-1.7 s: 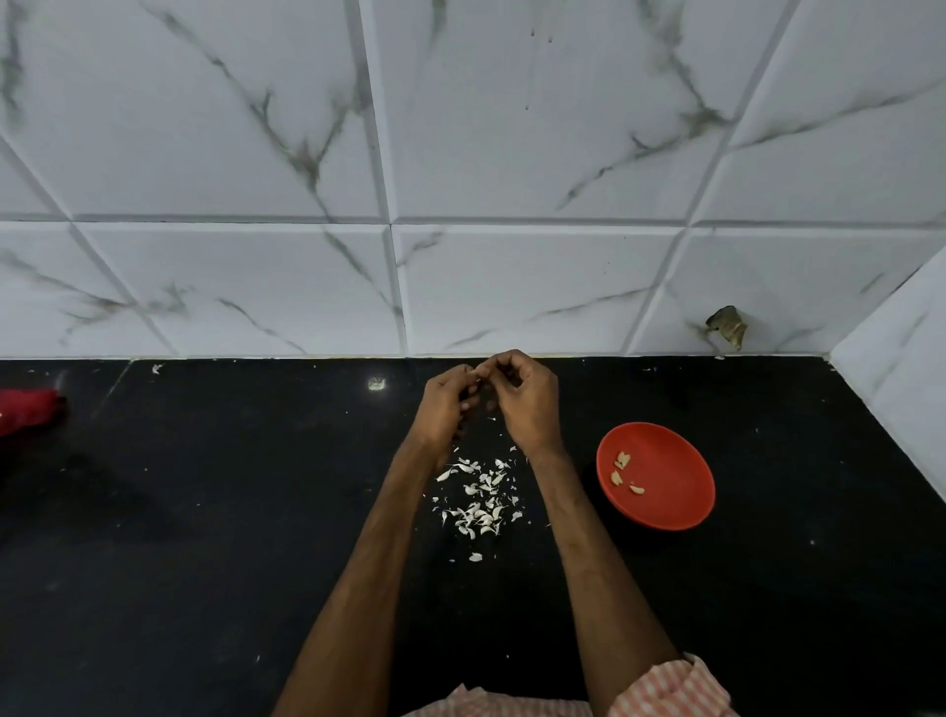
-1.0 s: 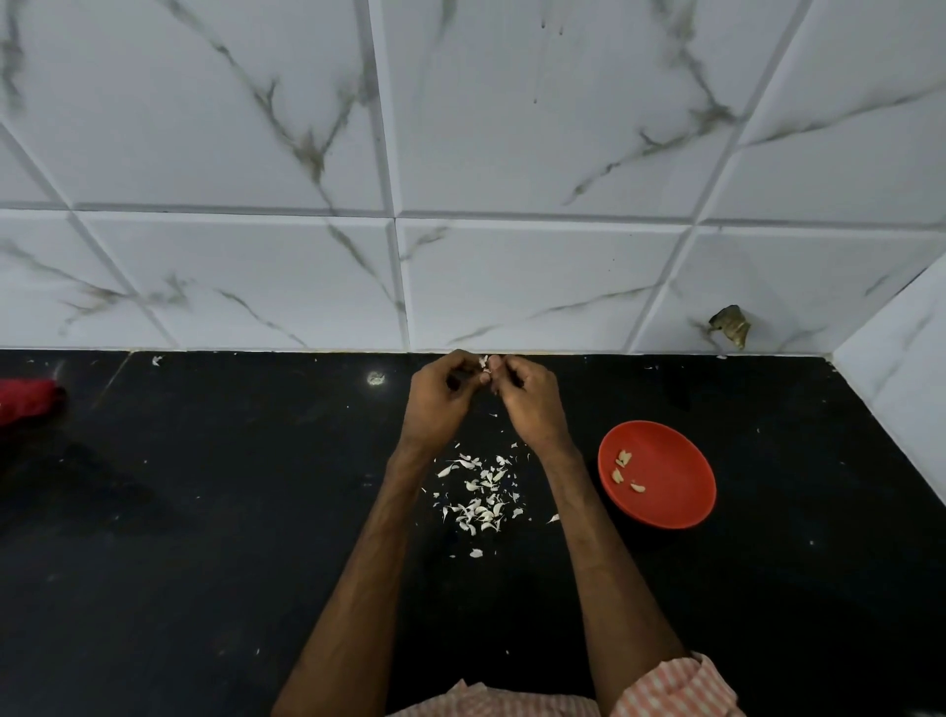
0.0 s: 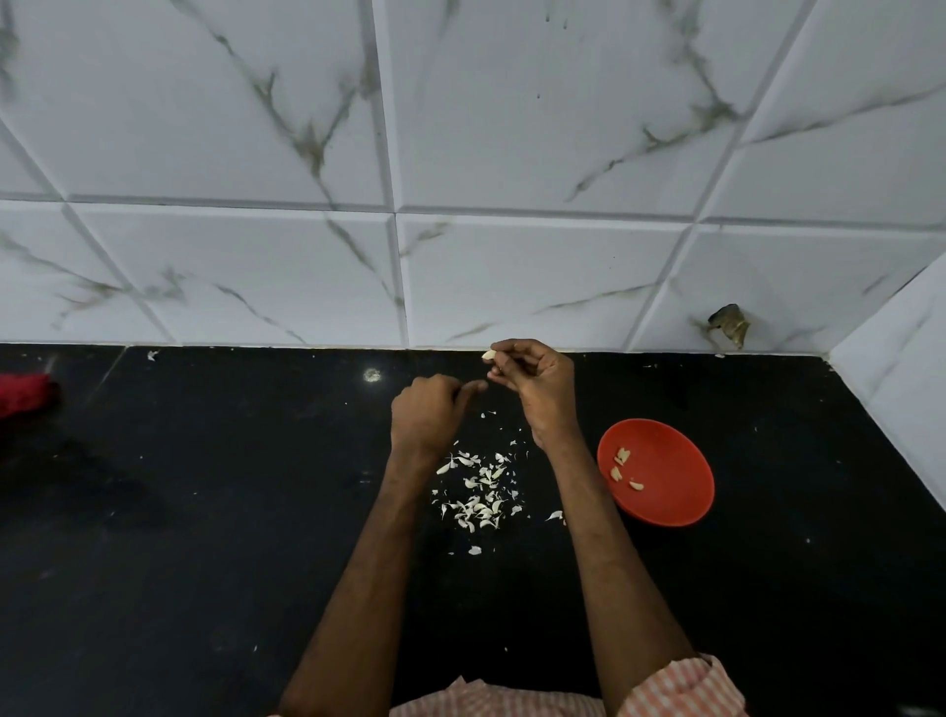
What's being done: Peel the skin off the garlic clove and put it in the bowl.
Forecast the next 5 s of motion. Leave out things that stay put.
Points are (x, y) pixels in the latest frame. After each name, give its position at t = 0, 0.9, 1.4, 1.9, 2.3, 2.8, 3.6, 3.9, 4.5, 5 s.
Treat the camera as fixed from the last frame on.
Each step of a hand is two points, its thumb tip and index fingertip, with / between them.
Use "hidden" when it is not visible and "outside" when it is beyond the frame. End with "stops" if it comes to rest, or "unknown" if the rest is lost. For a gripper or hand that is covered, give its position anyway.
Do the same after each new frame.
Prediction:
garlic clove: (489, 356) (486, 358) (487, 365) (480, 362) (482, 362) (479, 365) (467, 344) (468, 343) (473, 341) (478, 346)
left hand: (476, 383)/(459, 404) (486, 364)/(477, 370) (483, 366)/(477, 365) (476, 364)/(473, 360) (478, 368)/(479, 356) (477, 370)/(472, 362) (463, 350)/(462, 336) (456, 341)/(454, 346) (469, 346)/(464, 346) (471, 351)/(469, 352)
right hand: (497, 361)/(495, 349) (497, 362)/(491, 360) (492, 367)/(487, 365) (489, 363)/(484, 362) (490, 366)/(486, 368) (485, 369)/(483, 370) (504, 352)/(509, 371) (488, 342)/(476, 339) (475, 344)/(477, 348) (477, 349)/(479, 351)

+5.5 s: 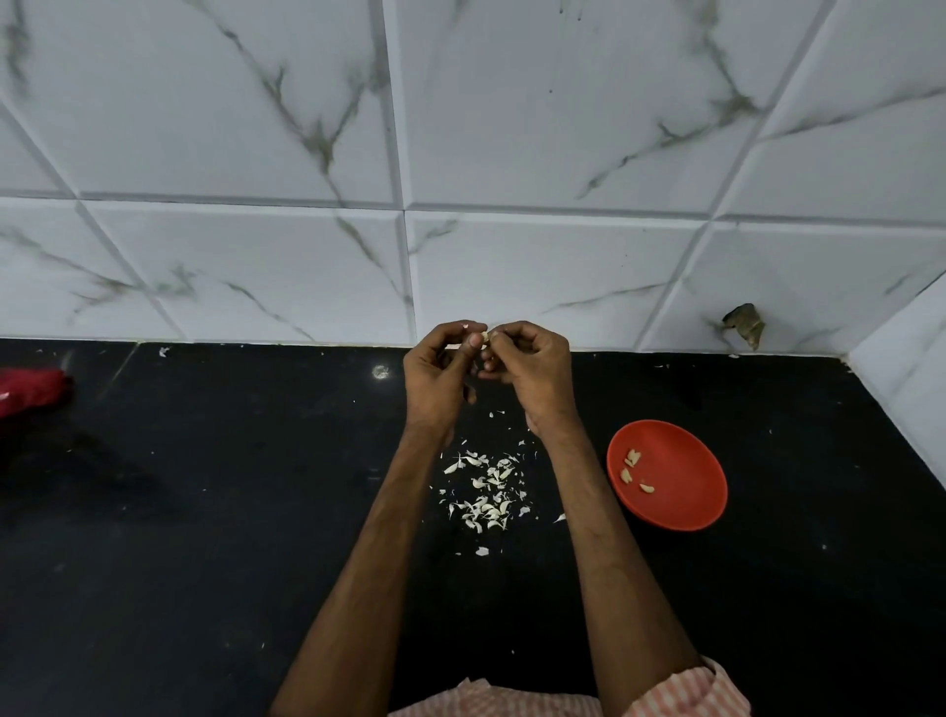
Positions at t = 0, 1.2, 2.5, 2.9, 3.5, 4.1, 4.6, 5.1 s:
garlic clove: (485, 337) (483, 339) (485, 341) (488, 339) (484, 335) (481, 343) (529, 355) (646, 480)
left hand: (478, 337)/(478, 329) (474, 347)/(474, 337) (476, 345)/(471, 348) (478, 345)/(478, 347) (471, 337)/(474, 344) (474, 340)/(473, 356) (478, 355)/(489, 381) (592, 466)/(590, 493)
right hand: (491, 339)/(485, 344) (491, 338)/(486, 346) (486, 345)/(488, 349) (488, 341)/(489, 348) (494, 341)/(490, 350) (487, 340)/(491, 342) (536, 367)/(534, 354) (656, 490)/(647, 477)

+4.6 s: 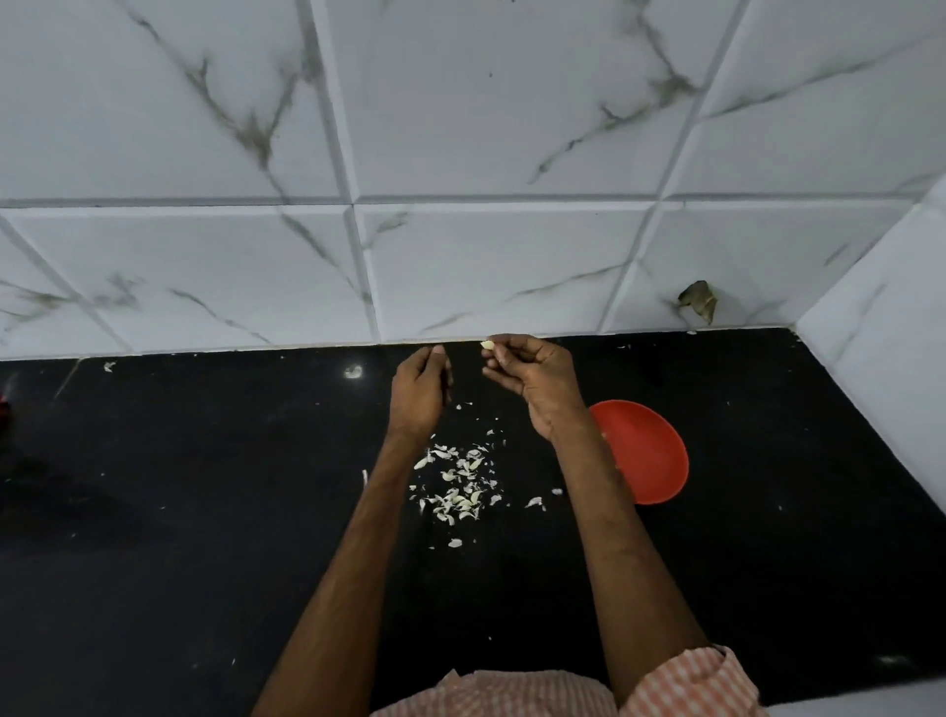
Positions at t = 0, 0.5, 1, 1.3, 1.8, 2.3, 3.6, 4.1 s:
garlic clove: (488, 344) (613, 459) (602, 456) stops
garlic clove: hidden hidden hidden hidden hidden (486, 480) (460, 445) (462, 442)
left hand: (436, 348)/(448, 373) (557, 450)/(557, 476) (503, 452)/(511, 454) (469, 490)/(471, 465) (462, 510)/(457, 498) (449, 494)/(439, 487) (458, 448)/(450, 466) (461, 447)/(461, 463)
right hand: (494, 356)/(491, 343) (621, 467)/(613, 456) (577, 457)/(555, 436) (527, 486)/(521, 462) (485, 499)/(471, 481) (485, 487)/(479, 479) (466, 449)/(464, 452) (469, 445)/(465, 447)

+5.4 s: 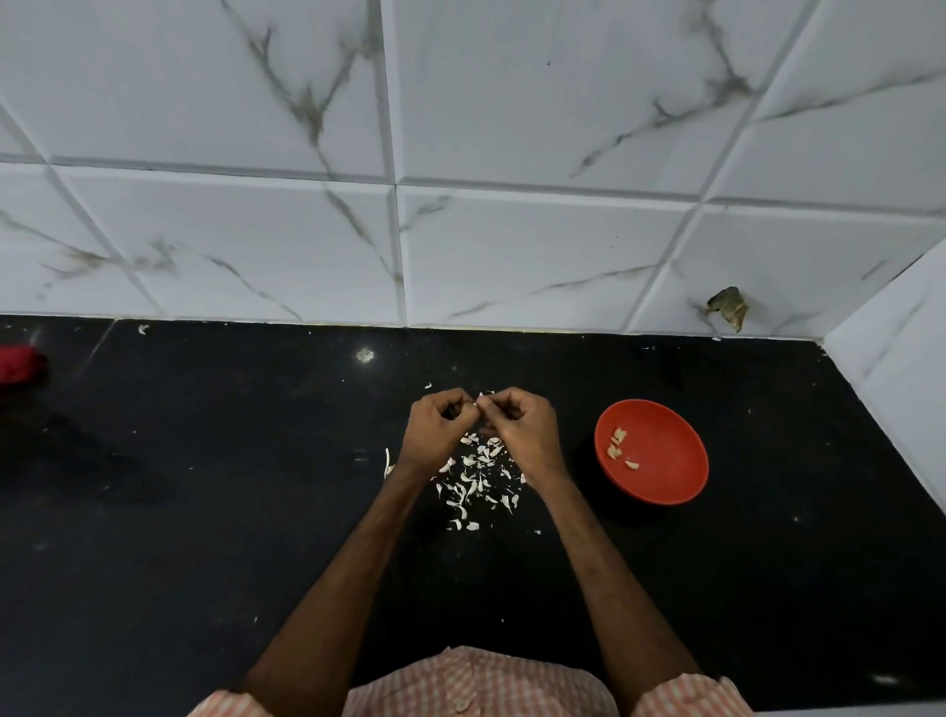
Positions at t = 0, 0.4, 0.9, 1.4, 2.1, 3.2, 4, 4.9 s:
garlic clove: (479, 399) (484, 397) (485, 393) (486, 385) (488, 380) (477, 373) (478, 392) (479, 378)
left hand: (475, 406)/(472, 423) (464, 400)/(472, 415) (481, 395)/(481, 393) (478, 387)/(479, 392) (480, 378)/(480, 388) (471, 377)/(478, 383) (473, 395)/(473, 399) (473, 381)/(473, 388)
right hand: (480, 406)/(479, 408) (492, 396)/(481, 394) (490, 396)/(485, 393) (492, 392)/(488, 392) (495, 384)/(491, 384) (496, 372)/(499, 388) (486, 391)/(486, 395) (486, 386)/(484, 392)

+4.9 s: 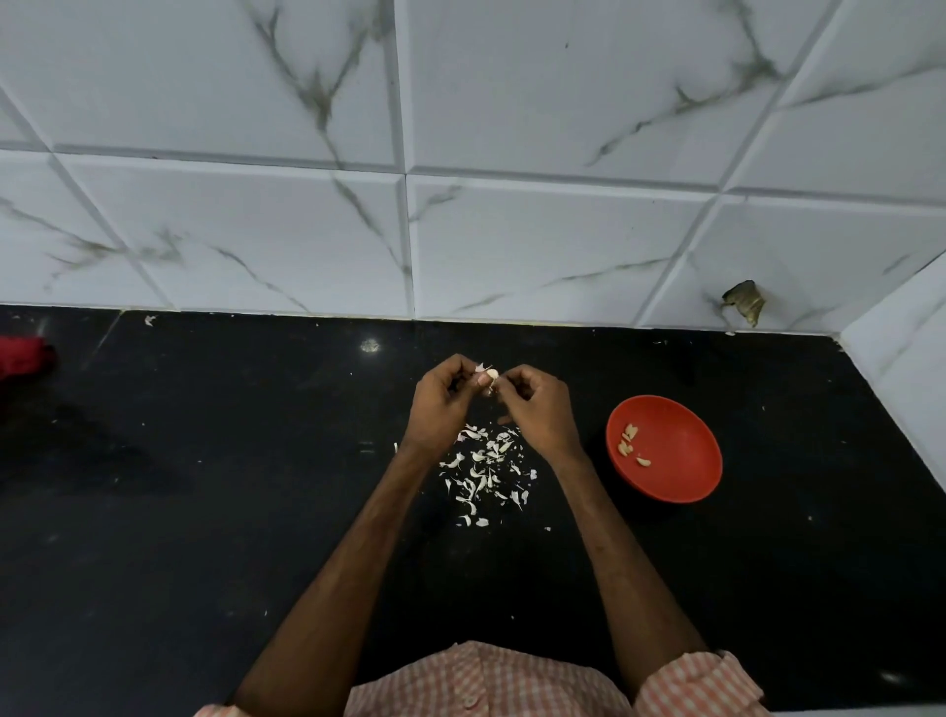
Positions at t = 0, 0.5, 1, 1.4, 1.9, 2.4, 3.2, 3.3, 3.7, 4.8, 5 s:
left hand: (485, 377)/(484, 384) (487, 379)/(482, 389) (488, 385)/(494, 409) (486, 385)/(491, 407) (478, 373)/(470, 395) (496, 374)/(491, 401) (486, 383)/(480, 391) (486, 383)/(478, 395) (485, 360)/(489, 385) (475, 353)/(465, 383) (474, 356)/(469, 384)
right hand: (498, 381)/(496, 388) (497, 376)/(494, 374) (500, 372)/(498, 380) (494, 366)/(494, 406) (484, 378)/(484, 379) (504, 360)/(500, 402) (503, 380)/(491, 377) (492, 380)/(490, 381) (491, 372)/(491, 377) (494, 359)/(495, 352) (489, 366)/(493, 353)

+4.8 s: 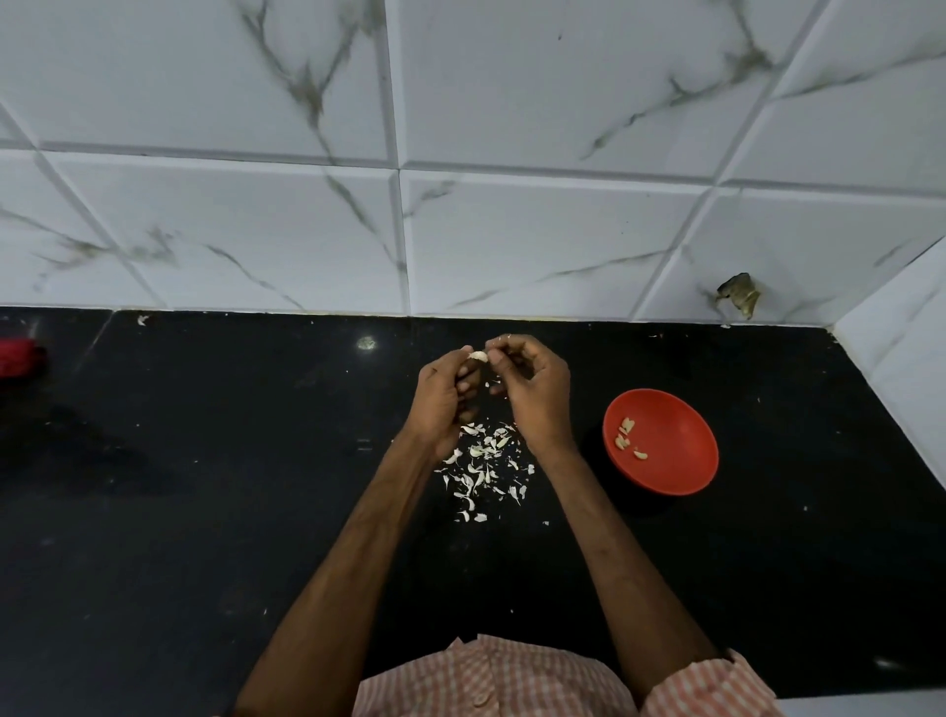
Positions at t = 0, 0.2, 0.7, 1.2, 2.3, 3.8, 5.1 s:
garlic clove: (479, 356) (478, 356) (487, 347) (505, 352) (497, 362) (636, 436) (631, 434)
left hand: (471, 349)/(461, 379) (470, 352)/(465, 380) (455, 346)/(454, 372) (475, 421)/(481, 405) (488, 369)/(491, 362) (569, 380)/(577, 405) (449, 489)/(455, 473)
right hand: (491, 354)/(491, 347) (485, 362)/(489, 348) (493, 356)/(502, 344) (503, 366)/(507, 347) (502, 370)/(514, 354) (664, 404)/(631, 386) (504, 475)/(490, 457)

